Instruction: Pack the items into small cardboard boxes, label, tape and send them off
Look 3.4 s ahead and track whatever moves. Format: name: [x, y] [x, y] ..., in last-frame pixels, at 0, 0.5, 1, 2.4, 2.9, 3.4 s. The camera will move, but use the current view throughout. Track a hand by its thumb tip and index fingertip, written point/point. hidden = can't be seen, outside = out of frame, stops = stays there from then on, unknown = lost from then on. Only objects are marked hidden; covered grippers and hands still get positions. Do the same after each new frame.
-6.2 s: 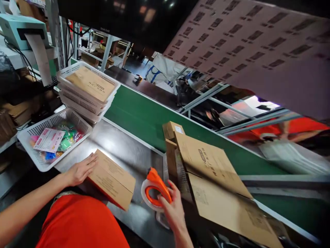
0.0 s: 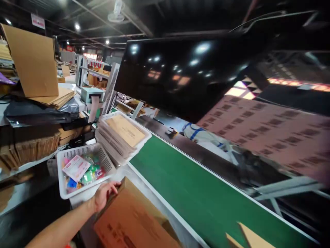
small brown cardboard box: [135, 220] [119, 209] stops
pink and white printed card: [76, 167] [76, 167] [104, 155] hidden hidden hidden
bunch of bagged colorful items: [89, 172] [89, 172] [89, 172] [86, 166] [84, 166] [84, 162]
left hand: [113, 185]/[115, 196] [97, 178]/[96, 171] [92, 157]/[95, 157] [80, 179]/[75, 164] [82, 165]/[77, 163] [82, 157]/[79, 157]

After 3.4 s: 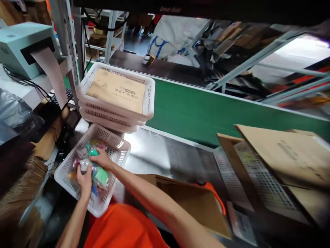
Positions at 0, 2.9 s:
left hand: [87, 165]/[82, 162] [96, 188]/[88, 169]

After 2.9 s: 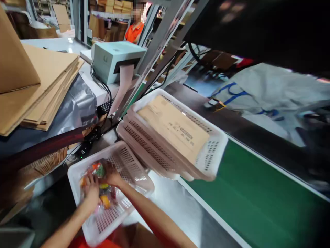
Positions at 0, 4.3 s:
bunch of bagged orange, yellow and purple items: [100, 183] outside
left hand: [97, 202]/[97, 177] [109, 176]/[107, 164]
right hand: [101, 182]/[103, 164] outside

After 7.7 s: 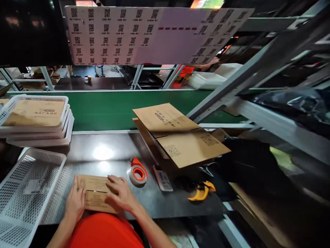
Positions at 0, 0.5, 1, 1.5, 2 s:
small brown cardboard box: [96, 193] [104, 187] [100, 189] [96, 192] [95, 191]
orange tape dispenser: [138, 172] [138, 176] [113, 187] stops
left hand: [82, 188]/[83, 178] [89, 178]/[92, 174] [89, 178]/[91, 176] [101, 180]/[101, 190] [71, 168]/[73, 172]
right hand: [109, 188]/[109, 176] [141, 175]/[142, 166] [119, 193]/[106, 183] [120, 197]/[109, 186] [115, 196]/[106, 185]

